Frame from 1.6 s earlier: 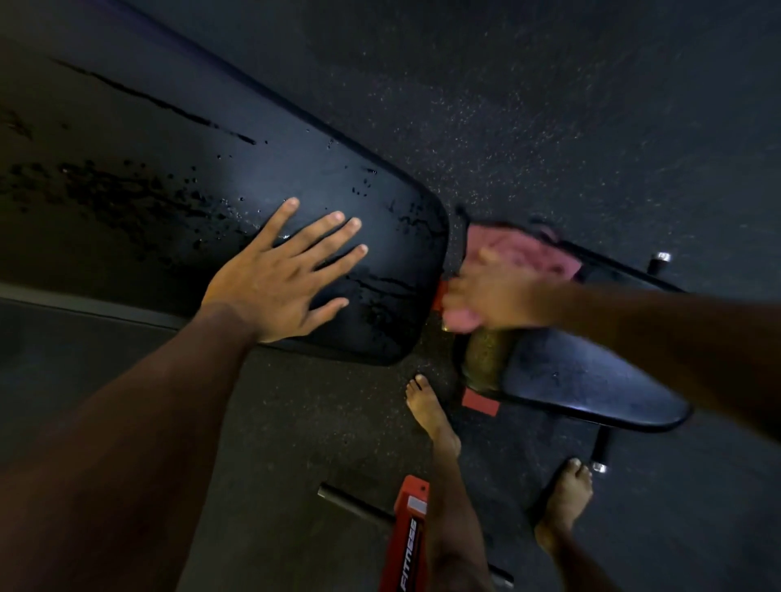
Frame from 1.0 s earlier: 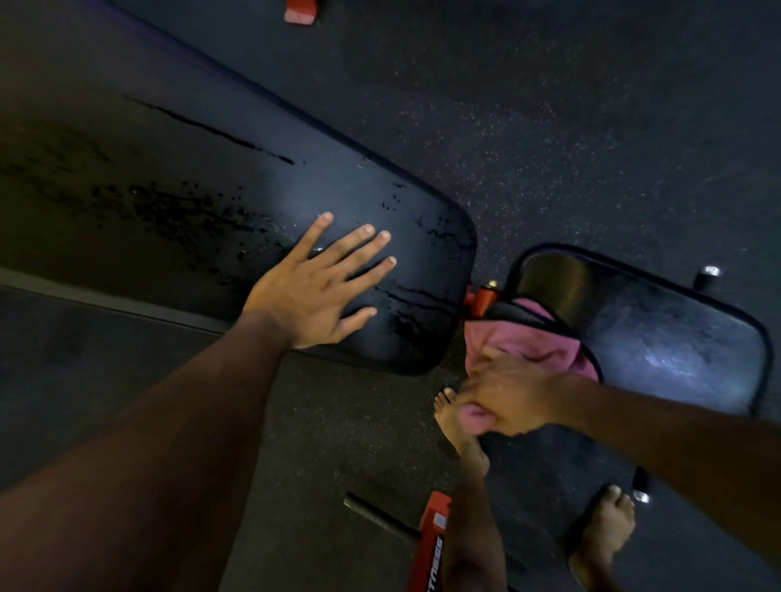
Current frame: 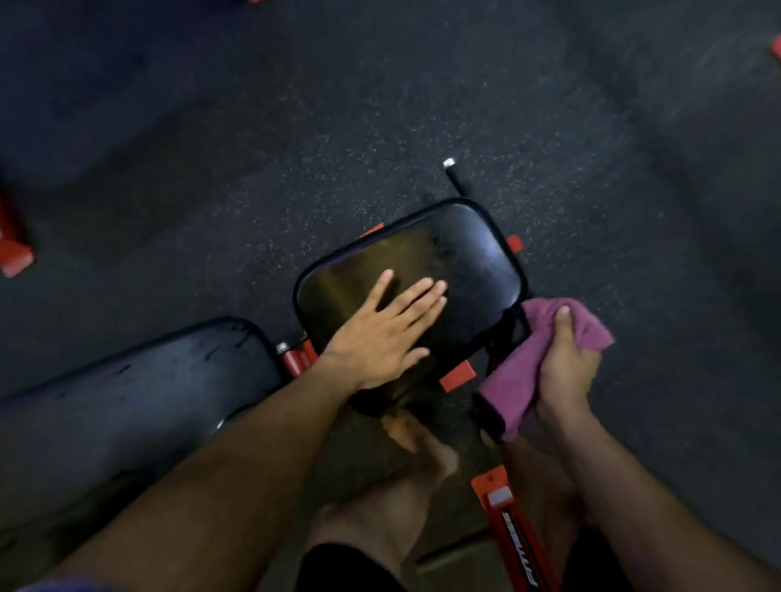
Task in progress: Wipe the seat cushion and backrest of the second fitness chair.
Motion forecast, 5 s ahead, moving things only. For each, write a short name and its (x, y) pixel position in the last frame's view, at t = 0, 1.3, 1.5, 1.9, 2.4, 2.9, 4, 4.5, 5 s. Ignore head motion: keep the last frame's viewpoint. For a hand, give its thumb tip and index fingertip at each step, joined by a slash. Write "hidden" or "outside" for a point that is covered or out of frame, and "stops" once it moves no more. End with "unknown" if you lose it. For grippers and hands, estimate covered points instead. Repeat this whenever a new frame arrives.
pink and grey cleaning cloth: (537, 356) (430, 387) (462, 365) (403, 435) (421, 398) (361, 489) hidden hidden outside
left hand: (429, 344)/(442, 293) (449, 319)/(474, 279) (444, 322)/(471, 283) (381, 359)/(406, 321) (377, 359)/(402, 321) (376, 365)/(406, 323) unknown
right hand: (569, 309)/(556, 312) (452, 357)/(469, 354) (487, 329)/(490, 326) (429, 409)/(443, 408) (461, 368)/(462, 366) (398, 431)/(401, 422) unknown

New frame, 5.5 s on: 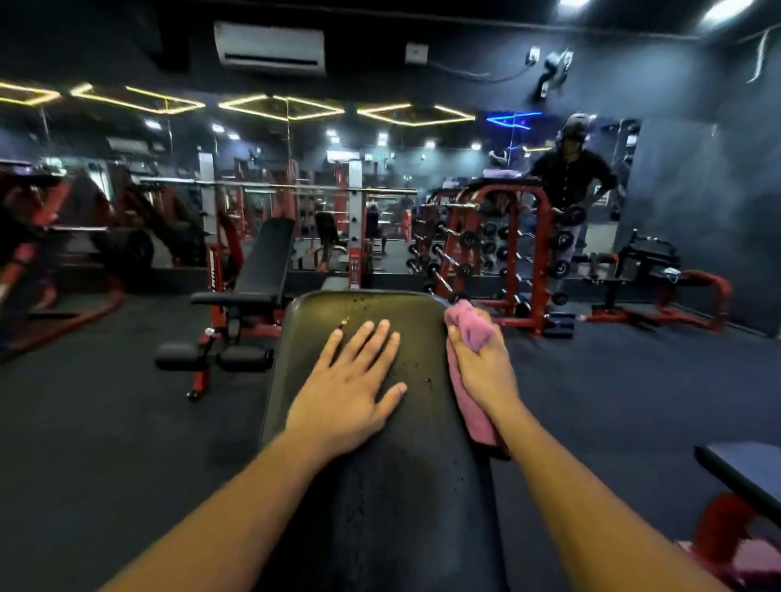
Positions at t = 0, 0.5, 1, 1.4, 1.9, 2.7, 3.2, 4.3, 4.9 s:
pink and grey cleaning cloth: (471, 370) (474, 369) (484, 416) (468, 337) (536, 446) (347, 299) (418, 301) (354, 300) (448, 329)
left hand: (401, 382)/(391, 333) (397, 381)/(387, 334) (397, 382)/(388, 335) (398, 381)/(389, 335) (397, 391)/(387, 339) (353, 424)/(357, 375) (355, 423)/(356, 376) (347, 421)/(348, 376) (341, 415)/(350, 375)
right hand: (454, 323)/(445, 322) (449, 316)/(443, 324) (467, 368)/(454, 363) (452, 296)/(446, 301) (495, 393)/(476, 386) (302, 305)/(298, 293) (358, 295)/(371, 293) (295, 295)/(311, 295) (412, 317)/(395, 276)

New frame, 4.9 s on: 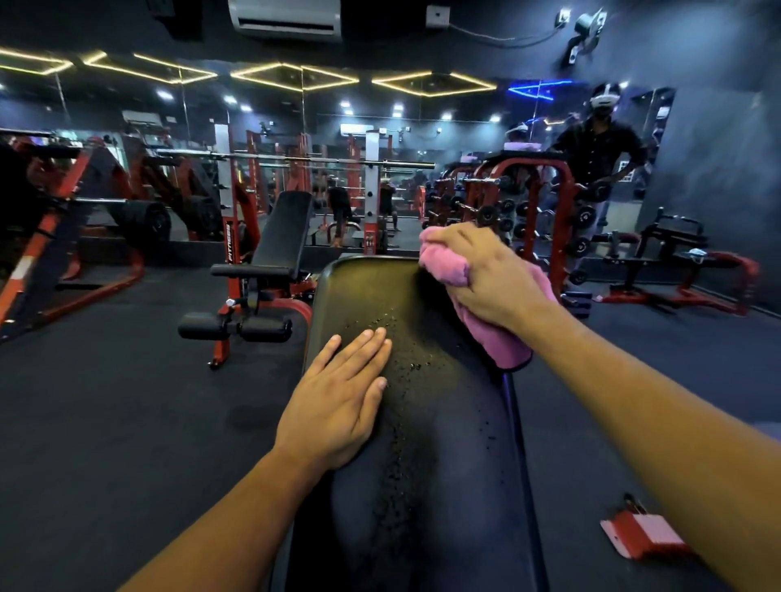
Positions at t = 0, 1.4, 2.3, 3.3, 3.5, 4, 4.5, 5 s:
pink and grey cleaning cloth: (483, 297) (504, 407) (467, 348) (391, 302) (358, 349) (355, 330) (338, 295) (319, 313)
left hand: (378, 377)/(385, 339) (376, 378)/(385, 340) (386, 494)/(366, 424) (373, 518)/(374, 447) (375, 521)/(378, 452) (373, 522)/(375, 450) (371, 520)/(375, 449) (364, 512)/(373, 449)
right hand: (447, 283)/(430, 242) (455, 446)/(420, 393) (458, 326)/(432, 288) (343, 307)/(335, 278) (330, 380)/(298, 361) (327, 352)/(300, 344) (288, 326)/(306, 308) (289, 355)/(300, 334)

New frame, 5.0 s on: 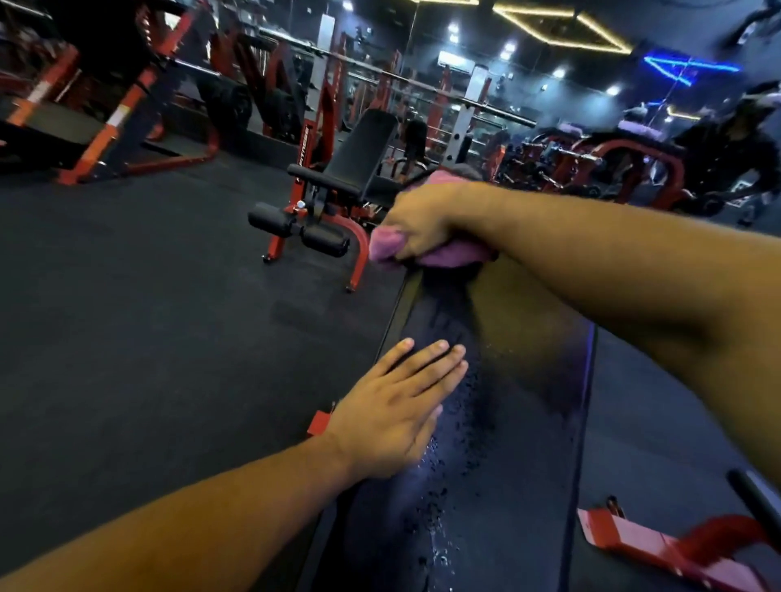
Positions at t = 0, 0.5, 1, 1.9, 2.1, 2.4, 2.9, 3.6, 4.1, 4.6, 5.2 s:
pink and grey cleaning cloth: (437, 226) (416, 252) (484, 255) (543, 513) (557, 378) (539, 476) (547, 462) (598, 413) (587, 568) (591, 482) (627, 453)
left hand: (436, 404)/(458, 357) (437, 404)/(458, 357) (435, 406)/(456, 359) (442, 415)/(456, 362) (442, 413)/(455, 361) (442, 415)/(454, 361) (443, 415)/(456, 363) (475, 387)/(482, 333) (477, 387)/(483, 333) (474, 386)/(481, 334) (419, 509)/(417, 442)
right hand: (401, 255)/(411, 240) (382, 281)/(388, 274) (459, 253)/(454, 232) (499, 510)/(497, 441) (523, 377)/(521, 324) (491, 506)/(497, 421) (509, 471)/(507, 400) (605, 353)/(599, 340) (576, 523)/(566, 489) (587, 455)/(583, 433) (601, 421)/(600, 349)

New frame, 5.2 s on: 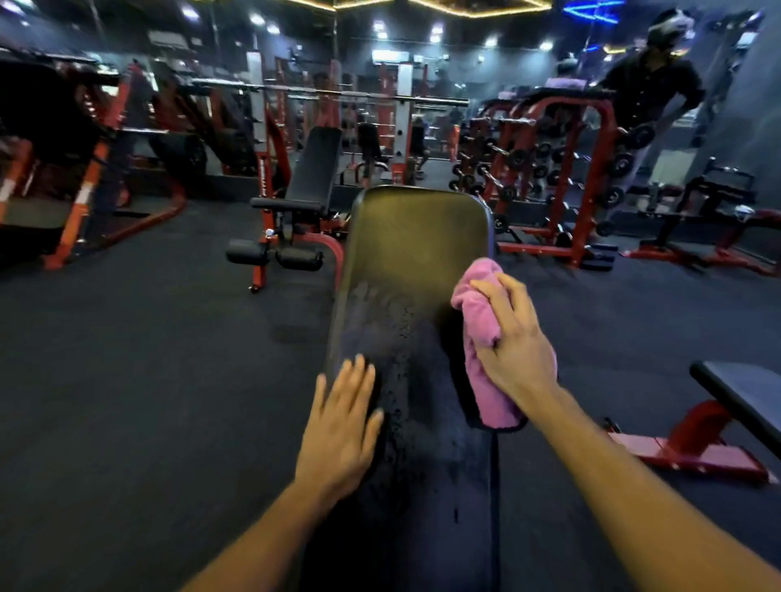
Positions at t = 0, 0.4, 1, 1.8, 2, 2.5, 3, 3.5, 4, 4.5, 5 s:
pink and grey cleaning cloth: (494, 344) (413, 303) (402, 306) (365, 332) (347, 294) (327, 329) (337, 309) (335, 326) (474, 416) (463, 445) (459, 441)
left hand: (377, 423)/(370, 381) (375, 492)/(366, 437) (379, 495)/(367, 437) (378, 491)/(369, 437) (381, 491)/(370, 437) (378, 492)/(370, 437) (375, 491)/(371, 435) (371, 487)/(370, 433) (388, 490)/(376, 438) (378, 486)/(375, 440) (379, 491)/(375, 440)
right hand: (473, 327)/(467, 282) (380, 324)/(375, 278) (378, 327)/(355, 291) (352, 358)/(320, 342) (316, 308)/(297, 307) (290, 390)/(316, 369) (301, 372)/(319, 348) (298, 377)/(319, 358) (467, 383)/(472, 362) (433, 448)/(430, 392) (431, 441)/(427, 387)

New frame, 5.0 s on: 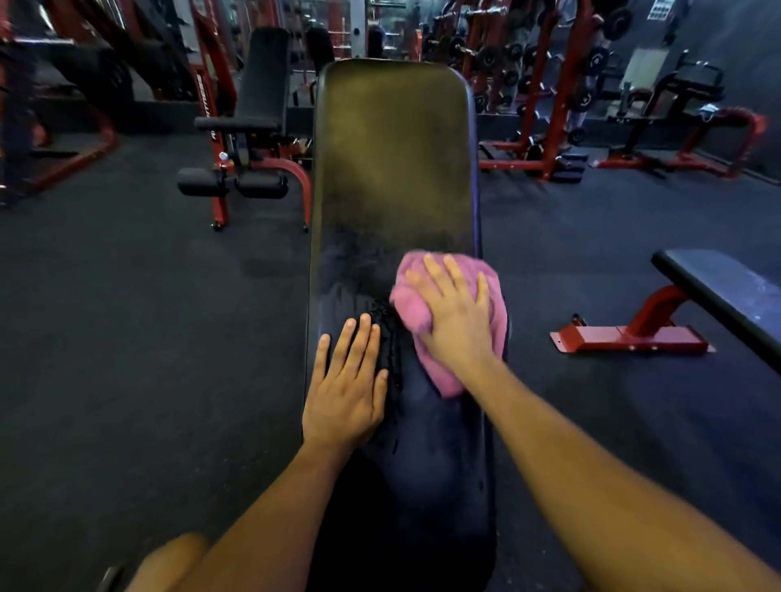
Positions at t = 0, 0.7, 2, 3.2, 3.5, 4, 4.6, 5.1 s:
pink and grey cleaning cloth: (450, 317) (447, 330) (490, 306) (524, 408) (458, 406) (448, 477) (459, 517) (457, 512)
left hand: (378, 369)/(368, 326) (378, 369)/(369, 325) (436, 280)/(439, 236) (391, 338)/(385, 292) (362, 375)/(356, 335) (362, 379)/(354, 337) (365, 379)/(354, 338) (363, 455)/(359, 410)
right hand: (424, 320)/(415, 273) (422, 334)/(412, 282) (478, 281)/(476, 270) (495, 391)/(504, 341) (426, 393)/(422, 345) (407, 439)/(390, 405) (428, 501)/(412, 453) (409, 517)/(408, 456)

